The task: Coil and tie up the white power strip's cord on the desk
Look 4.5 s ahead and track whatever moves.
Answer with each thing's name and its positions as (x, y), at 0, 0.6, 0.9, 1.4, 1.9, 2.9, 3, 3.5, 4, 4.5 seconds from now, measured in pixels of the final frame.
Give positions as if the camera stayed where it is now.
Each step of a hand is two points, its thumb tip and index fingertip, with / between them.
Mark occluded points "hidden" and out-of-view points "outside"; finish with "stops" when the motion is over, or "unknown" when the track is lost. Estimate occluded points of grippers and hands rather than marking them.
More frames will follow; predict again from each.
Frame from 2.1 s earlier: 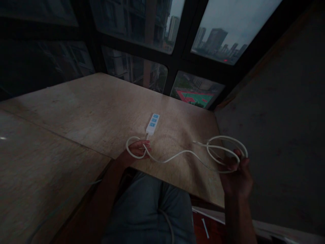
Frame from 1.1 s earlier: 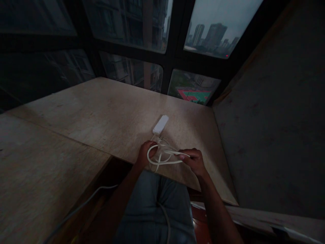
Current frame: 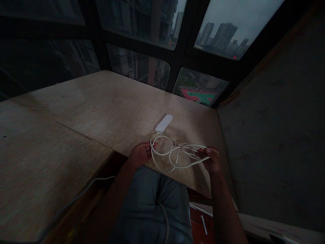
white power strip with cord: (164, 123) (163, 124) (164, 124) (163, 125) (164, 122) (163, 120) (163, 120) (169, 116) (177, 115) (189, 119)
left hand: (149, 144)/(153, 143) (161, 146)/(159, 142) (160, 147)/(162, 144) (160, 152)/(163, 142) (166, 149)/(161, 139) (162, 147)/(162, 138) (161, 148)/(156, 130) (139, 145)/(133, 130) (96, 139)/(91, 134) (65, 135)/(66, 138)
right hand: (206, 149)/(205, 156) (217, 150)/(213, 160) (190, 141)/(185, 146) (183, 140)/(181, 142) (174, 143)/(170, 146) (152, 136)/(157, 138) (155, 137)/(158, 139) (172, 130)/(171, 128) (191, 132)/(191, 130) (200, 140)/(200, 139)

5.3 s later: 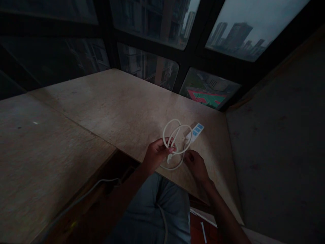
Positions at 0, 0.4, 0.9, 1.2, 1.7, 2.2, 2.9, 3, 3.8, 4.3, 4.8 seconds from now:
left hand: (174, 149)/(172, 140) (177, 157)/(173, 145) (171, 152)/(170, 151) (161, 147)/(162, 151) (158, 144)/(160, 150) (170, 149)/(167, 153) (171, 155)/(173, 146) (167, 154)/(172, 145) (168, 162)/(169, 156) (145, 142)/(144, 141) (124, 127)/(127, 132)
right hand: (185, 156)/(185, 153) (179, 167)/(179, 153) (183, 170)/(181, 163) (189, 166)/(188, 160) (205, 158)/(206, 152) (209, 144)/(218, 134) (180, 162)/(174, 159) (180, 162)/(173, 159) (169, 163)/(167, 147) (178, 157)/(177, 144) (167, 155)/(166, 138)

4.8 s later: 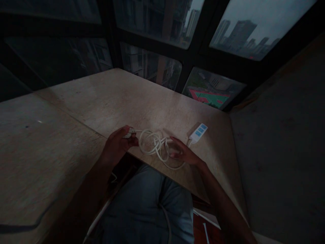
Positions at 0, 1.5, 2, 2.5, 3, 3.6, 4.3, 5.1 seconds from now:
white power strip with cord: (199, 133) (203, 133) (203, 133) (203, 134) (206, 136) stops
right hand: (171, 155)/(170, 138) (222, 129)/(221, 130) unknown

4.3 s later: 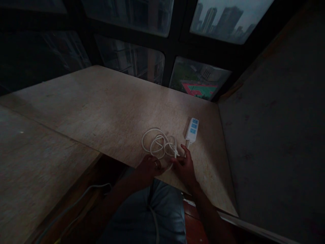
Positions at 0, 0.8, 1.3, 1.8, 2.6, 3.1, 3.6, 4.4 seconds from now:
left hand: (156, 173)/(168, 170) (143, 157)/(149, 155) (136, 154)/(139, 155) (130, 149)/(132, 147) (138, 147)/(136, 139) (142, 137)/(139, 130) (146, 143)/(147, 137) (146, 135)/(143, 130)
right hand: (171, 158)/(179, 147) (169, 165)/(171, 168) (181, 154)/(176, 148) (180, 157)/(180, 141) (159, 139)/(156, 137) (161, 130)/(158, 129) (159, 129)/(156, 130) (161, 135)/(159, 132)

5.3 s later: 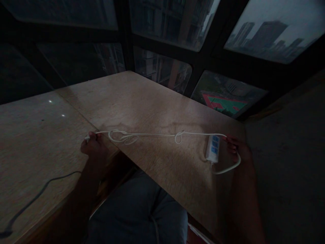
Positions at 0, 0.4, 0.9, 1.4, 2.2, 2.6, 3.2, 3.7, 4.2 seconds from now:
right hand: (228, 141)/(229, 138) (234, 138)/(233, 136) (218, 144)/(212, 135) (210, 168)/(197, 153) (215, 187)/(202, 182) (225, 194)/(207, 198) (189, 203)/(178, 199) (187, 171)/(184, 167) (183, 164)/(182, 151)

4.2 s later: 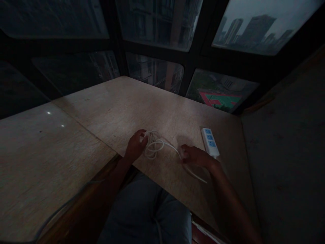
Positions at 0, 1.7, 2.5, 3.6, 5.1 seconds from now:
left hand: (146, 136)/(147, 132) (133, 131)/(131, 132) (126, 133)/(124, 131) (169, 148)/(169, 137) (153, 123)/(151, 120)
right hand: (182, 162)/(180, 149) (194, 143)/(197, 145) (227, 130)/(227, 134) (203, 174)/(191, 172) (180, 143)/(182, 145)

